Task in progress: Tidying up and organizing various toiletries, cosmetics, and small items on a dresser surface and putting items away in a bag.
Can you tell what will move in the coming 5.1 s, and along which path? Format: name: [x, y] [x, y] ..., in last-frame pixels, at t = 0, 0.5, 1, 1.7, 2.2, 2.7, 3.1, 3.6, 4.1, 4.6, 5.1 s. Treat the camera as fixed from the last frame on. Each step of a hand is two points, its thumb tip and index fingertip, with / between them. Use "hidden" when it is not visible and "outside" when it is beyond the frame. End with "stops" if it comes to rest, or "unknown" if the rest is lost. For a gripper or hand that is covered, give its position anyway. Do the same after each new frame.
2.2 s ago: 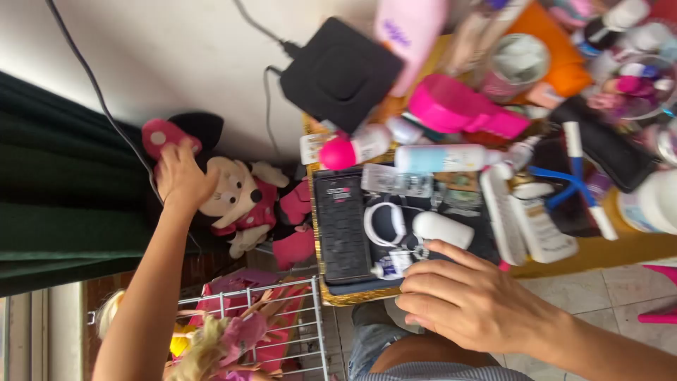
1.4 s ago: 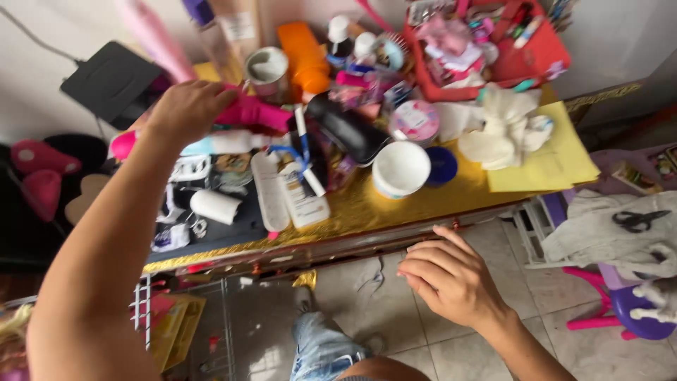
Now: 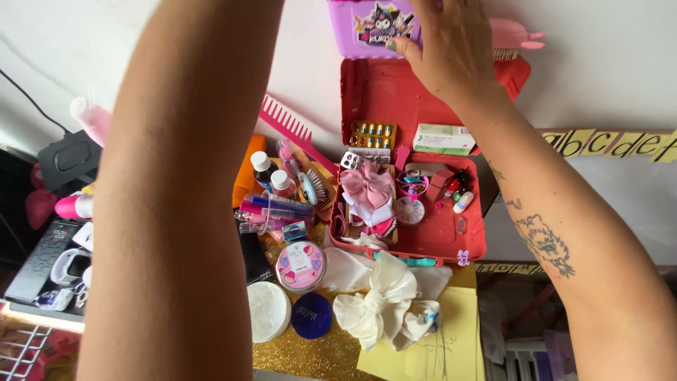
pink wide-tooth comb: [296, 130] [296, 130] [296, 130] [285, 118] [347, 89] [339, 115] [314, 97] [300, 84] [303, 103] [313, 102] [314, 97]
light blue hairbrush: [312, 187] [312, 187] [312, 187] [312, 187] [312, 187] [323, 173] [337, 165] [318, 157] [322, 170] [332, 211] [332, 209]
wooden comb: [324, 188] [324, 188] [324, 188] [324, 188] [324, 188] [346, 190] [363, 163] [319, 150] [295, 153] [305, 163] [241, 154]
purple plastic case with sticker: [376, 28] hidden hidden [306, 62] [306, 62] [306, 62] [306, 62] [306, 62] [306, 62] hidden hidden

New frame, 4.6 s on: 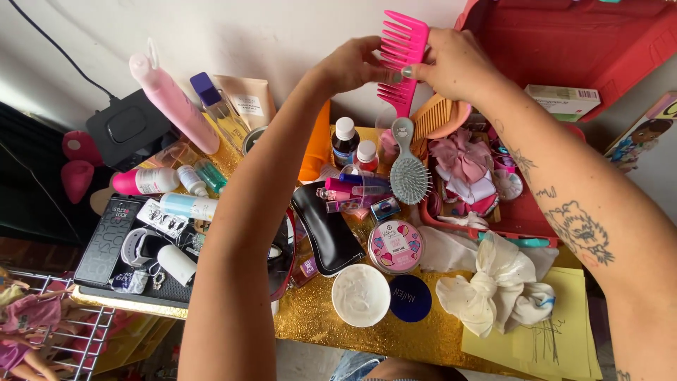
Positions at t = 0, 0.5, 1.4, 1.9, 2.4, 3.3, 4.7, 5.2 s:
light blue hairbrush: [408, 176] [410, 174] [404, 118] [408, 115] [411, 102] stops
wooden comb: [434, 116] [444, 76] stops
clear cup of cosmetics: [355, 190] [355, 190] [355, 190] [355, 190] [355, 190] [378, 188] [513, 230] [511, 226]
small red bottle with white cap: [366, 156] [366, 156] [366, 156] [366, 156] [366, 156] [366, 156] [389, 160] [388, 153]
dark medicine bottle with white cap: [344, 142] [344, 142] [344, 142] [344, 142] [344, 142] [351, 140] [359, 122] [359, 122]
left hand: [395, 81]/[390, 64] [395, 66]/[388, 57] [395, 66]/[390, 59] [390, 67]/[377, 61] [388, 82]/[367, 50] [360, 153]/[361, 114] [388, 162]/[381, 143] [384, 155]/[382, 134]
right hand: [411, 70]/[412, 52] [405, 199]/[415, 151] [418, 128]/[405, 103] [419, 108]/[408, 90] [438, 134]/[423, 111] [404, 204]/[414, 187] [526, 254]/[542, 238] [528, 250]/[541, 235]

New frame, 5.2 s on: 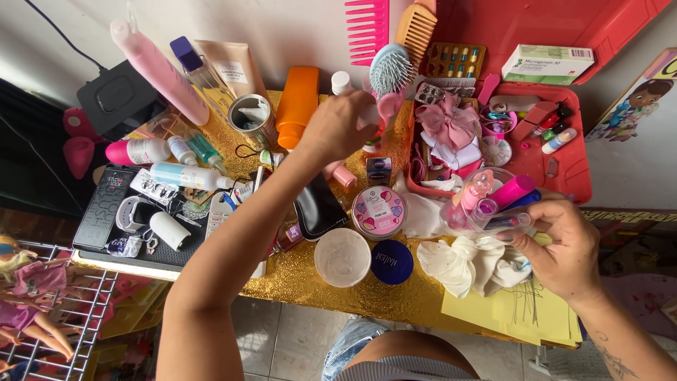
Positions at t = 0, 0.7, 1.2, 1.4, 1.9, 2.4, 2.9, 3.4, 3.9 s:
clear cup of cosmetics: [489, 201] [466, 147] [389, 141] [380, 145] [390, 131] [391, 137] stops
small shiny blue box: [379, 168] [379, 168] [340, 159] [326, 162] [337, 157] [343, 150] [338, 145] [330, 147] [327, 141]
small red bottle with white cap: [370, 125] [349, 124] stops
left hand: [373, 130]/[371, 108] [376, 177]/[389, 139] [345, 171]/[340, 145] [329, 173]/[325, 150] [337, 167]/[334, 140] [336, 162]/[332, 134] [330, 159]/[325, 130] [324, 164]/[322, 132] [321, 153]/[320, 122]
right hand: [512, 231]/[528, 216] [479, 178]/[496, 166] [406, 159]/[418, 149] [388, 171]/[399, 156] [380, 151]/[420, 116] [382, 163]/[404, 108] [381, 158]/[404, 108] [370, 161]/[405, 115] [372, 167]/[408, 115]

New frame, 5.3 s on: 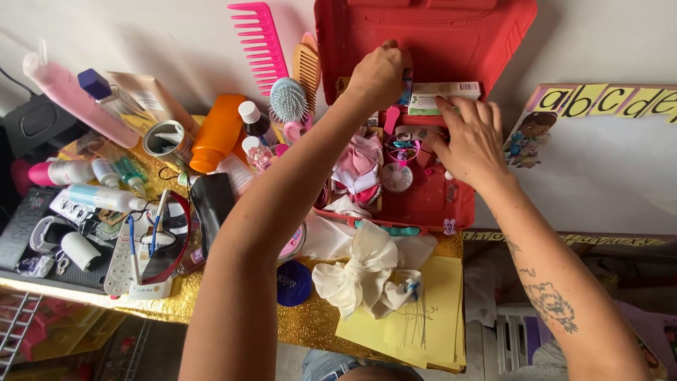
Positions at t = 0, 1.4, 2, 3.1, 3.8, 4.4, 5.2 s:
orange bottle: [218, 132] [194, 141] [200, 133] [164, 132] stops
clear spray bottle with purple cap: [114, 103] [114, 103] [114, 103] [125, 144] [36, 132] [526, 319] [236, 235]
cream fabric bow: [362, 272] [362, 272] [362, 272] [362, 272] [362, 272] [377, 283] [141, 357]
open metal tin: [168, 142] [168, 142] [168, 142] [168, 142] [120, 170] [133, 191] [133, 191]
left hand: [390, 74]/[393, 69] [100, 205]/[89, 186] [120, 161]/[107, 144] [136, 132]/[117, 93] [47, 126]/[26, 103] [364, 313]/[403, 248] outside/[99, 366]
right hand: [422, 134]/[442, 98] [214, 160]/[185, 150] [205, 112]/[173, 98] [155, 176]/[138, 156] [87, 187]/[88, 129] [480, 285]/[543, 284] [234, 245]/[247, 213]

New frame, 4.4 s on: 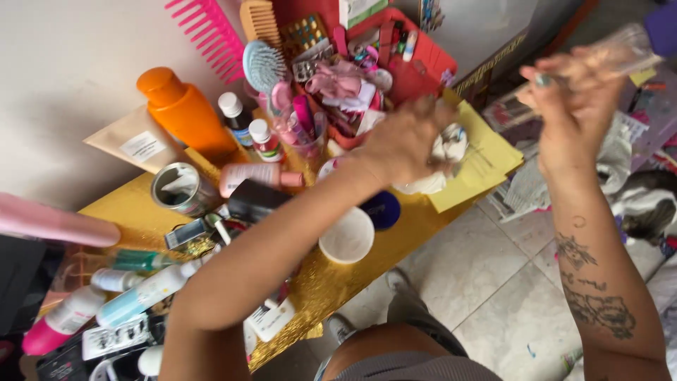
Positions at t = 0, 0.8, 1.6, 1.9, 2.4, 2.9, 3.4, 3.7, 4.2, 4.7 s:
clear spray bottle with purple cap: [582, 72] [351, 124] [215, 152] [221, 152] [224, 142] [195, 164] stops
cream fabric bow: [439, 159] [311, 300] [151, 335] stops
small peach-pink bottle: [257, 178] [257, 178] [257, 178] [257, 178] [257, 178] [228, 203] [114, 210] [138, 205] [128, 204] [77, 208]
tall pink Little Angels bottle: [55, 222] [55, 222] [55, 222] [55, 222] [55, 222] [55, 222] [62, 210] [62, 216] [46, 196] [24, 214]
small green bottle: [137, 259] [137, 259] [137, 259] [137, 259] [137, 259] [137, 259] [137, 259] [137, 259] [137, 259] [173, 243]
left hand: [452, 173]/[456, 104] [302, 336]/[289, 308] [242, 225]/[237, 218] [240, 210]/[230, 199] [242, 149]/[216, 111] [173, 151]/[88, 107] [83, 181]/[20, 151] [73, 159]/[26, 174] [65, 146]/[21, 173] [172, 220]/[178, 215]
right hand: [532, 84]/[572, 56] [334, 159]/[336, 120] [207, 160]/[217, 121] [208, 154]/[231, 113] [271, 182]/[268, 173] [265, 194]/[248, 185] [121, 183]/[122, 168] [140, 183]/[144, 165] [145, 176]/[142, 157] [218, 233]/[205, 221]

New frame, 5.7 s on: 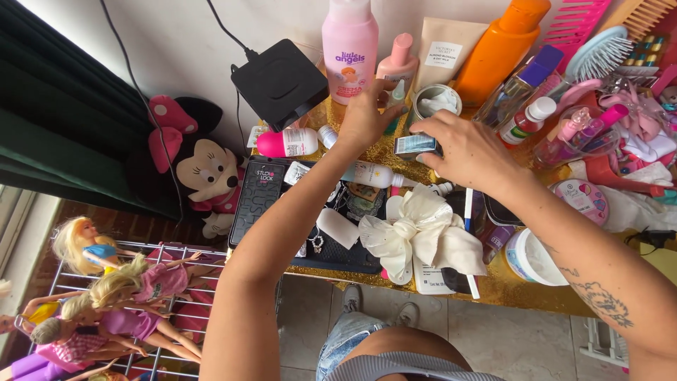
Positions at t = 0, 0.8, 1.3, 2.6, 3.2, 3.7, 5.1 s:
small blue rectangular pack: [416, 144] [361, 106] stops
small white and blue bottle: [329, 138] [329, 142] [364, 140] [375, 141] [385, 142] stops
roll-on deodorant with pink cap: [288, 143] [288, 143] [286, 145] [359, 123] [364, 139] [361, 131] [361, 131]
black square device: [279, 84] [279, 84] [279, 84] [279, 84] [308, 87] [304, 74] [309, 55]
silver pill blister pack: [257, 137] [235, 135] [240, 153] [240, 153] [240, 153] [240, 153] [251, 144]
light blue and white spray bottle: [372, 175] [372, 175] [372, 175] [372, 175] [372, 175] [341, 186] hidden
left hand: [403, 110]/[390, 86] [278, 120]/[274, 112] [291, 144]/[258, 131] [368, 132]/[364, 101] [315, 126]/[297, 59] [305, 121]/[299, 50] [284, 125]/[267, 129]
right hand: [423, 160]/[416, 132] [342, 142]/[350, 126] [383, 143]/[378, 129] [388, 137]/[386, 125] [378, 147]/[379, 117] [364, 163]/[364, 141] [317, 160]/[322, 154]

